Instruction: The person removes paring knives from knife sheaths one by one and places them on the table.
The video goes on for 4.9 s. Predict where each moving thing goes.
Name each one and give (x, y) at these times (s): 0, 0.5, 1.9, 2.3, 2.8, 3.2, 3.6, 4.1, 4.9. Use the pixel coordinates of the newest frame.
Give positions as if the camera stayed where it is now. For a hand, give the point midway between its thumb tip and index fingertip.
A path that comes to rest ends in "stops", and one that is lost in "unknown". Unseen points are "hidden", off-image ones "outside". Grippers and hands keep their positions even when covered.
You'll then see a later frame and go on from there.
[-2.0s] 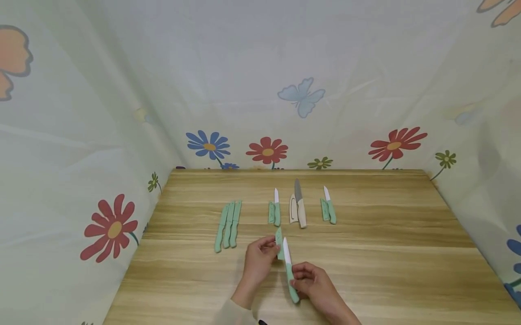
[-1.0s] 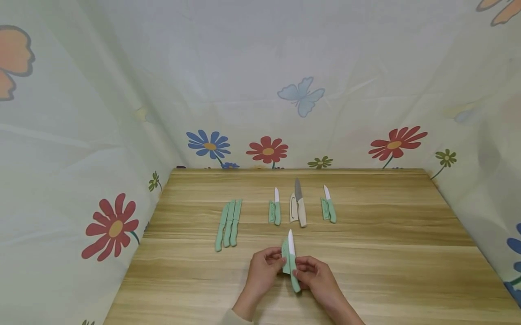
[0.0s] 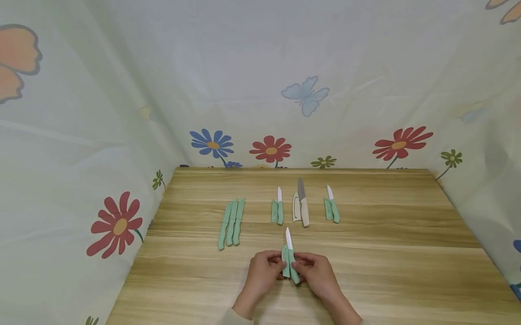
green paring knife with white blade: (291, 255) (289, 251) (289, 245) (289, 247) (289, 247) (288, 248) (288, 247) (291, 237) (291, 237)
green knife sheath: (286, 262) (283, 257) (284, 254) (284, 254) (284, 254) (283, 255) (283, 256) (283, 254) (284, 251)
left hand: (289, 256) (286, 252) (286, 250) (286, 250) (286, 249) (288, 249) (283, 248) (263, 238) (243, 231)
right hand: (296, 256) (294, 251) (294, 250) (294, 250) (294, 249) (294, 249) (293, 248) (278, 241) (253, 235)

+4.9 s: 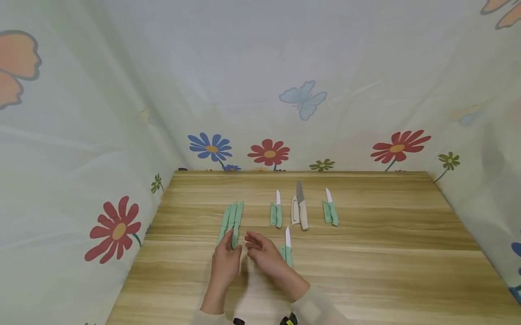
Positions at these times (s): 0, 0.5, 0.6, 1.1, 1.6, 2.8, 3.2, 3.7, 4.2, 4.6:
green paring knife with white blade: (236, 230) (236, 231) (237, 230) (242, 239) (245, 245) (263, 250) (272, 253) (278, 254) (284, 255) (291, 257)
green knife sheath: (239, 213) (238, 213) (239, 213) (245, 221) (249, 226) (262, 227) (272, 230) (277, 231) (284, 232) (290, 234)
left hand: (242, 234) (242, 234) (243, 234) (245, 239) (247, 241) (267, 246) (276, 250) (282, 252) (288, 253) (293, 254)
right hand: (252, 239) (246, 242) (247, 242) (251, 245) (254, 247) (269, 250) (276, 250) (283, 251) (290, 254) (295, 255)

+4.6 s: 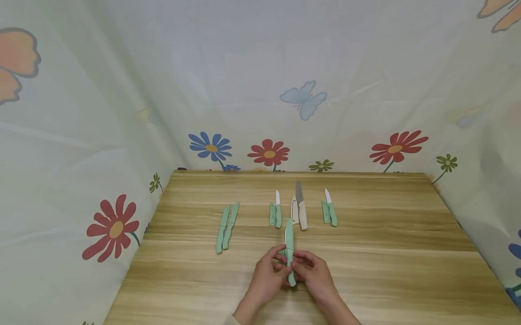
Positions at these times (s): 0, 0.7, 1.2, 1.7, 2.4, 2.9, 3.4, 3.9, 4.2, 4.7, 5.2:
green paring knife with white blade: (290, 257) (294, 259) (294, 260) (294, 260) (295, 262) (295, 265) (294, 269) stops
green knife sheath: (289, 234) (293, 236) (294, 236) (294, 237) (295, 238) (296, 241) (293, 243) stops
left hand: (292, 254) (297, 256) (297, 256) (296, 257) (297, 259) (296, 248) (295, 238) stops
right hand: (294, 255) (299, 257) (299, 258) (300, 257) (300, 260) (300, 262) (299, 264) (298, 266) stops

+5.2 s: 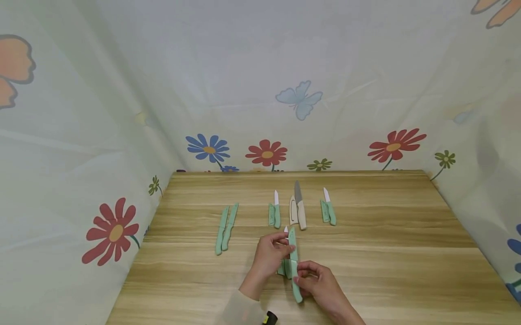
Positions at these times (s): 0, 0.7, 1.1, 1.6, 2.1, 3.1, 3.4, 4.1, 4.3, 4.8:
green paring knife with white blade: (294, 271) (293, 272) (293, 274) (291, 276) (291, 275) (298, 269) (301, 265) (308, 259) (311, 257) (315, 255)
green knife sheath: (292, 245) (291, 242) (288, 239) (283, 235) (276, 231) (288, 246) (292, 250) (302, 257) (304, 258) (309, 259)
left hand: (296, 238) (294, 236) (291, 233) (286, 230) (280, 226) (292, 239) (296, 243) (306, 249) (308, 251) (312, 252)
right hand: (296, 269) (296, 274) (295, 276) (293, 278) (295, 276) (301, 267) (304, 264) (311, 257) (314, 255) (319, 254)

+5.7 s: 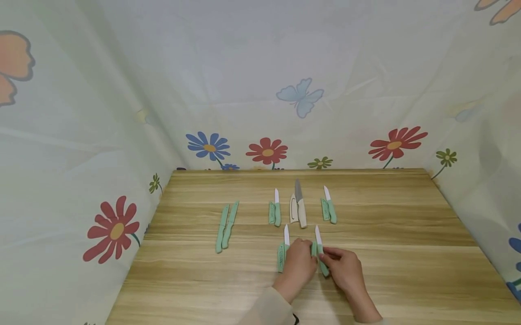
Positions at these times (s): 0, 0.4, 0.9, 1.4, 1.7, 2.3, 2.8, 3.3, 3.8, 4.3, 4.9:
left hand: (315, 247) (316, 249) (315, 251) (316, 251) (316, 250) (311, 243) (290, 240) (264, 241) (240, 235) stops
right hand: (324, 248) (323, 247) (325, 247) (326, 246) (327, 245) (317, 242) (293, 244) (273, 244) (255, 242) (241, 245) (246, 246)

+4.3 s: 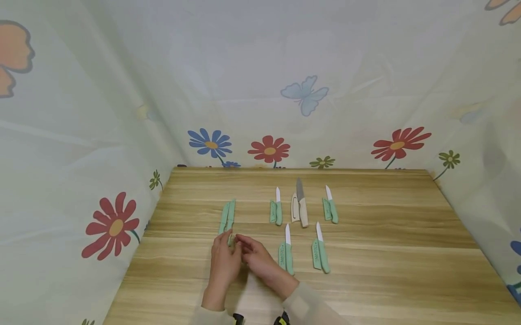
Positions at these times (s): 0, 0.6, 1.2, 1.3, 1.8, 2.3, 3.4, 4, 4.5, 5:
green paring knife with matching sheath: (230, 223) (238, 228) (242, 238) (243, 239) (255, 239) (272, 243) (288, 248) (288, 250) stops
left hand: (240, 234) (241, 236) (244, 241) (246, 242) (260, 245) (277, 251) (290, 252) (291, 256) stops
right hand: (242, 243) (247, 244) (253, 253) (255, 254) (266, 248) (278, 249) (293, 252) (294, 256) stops

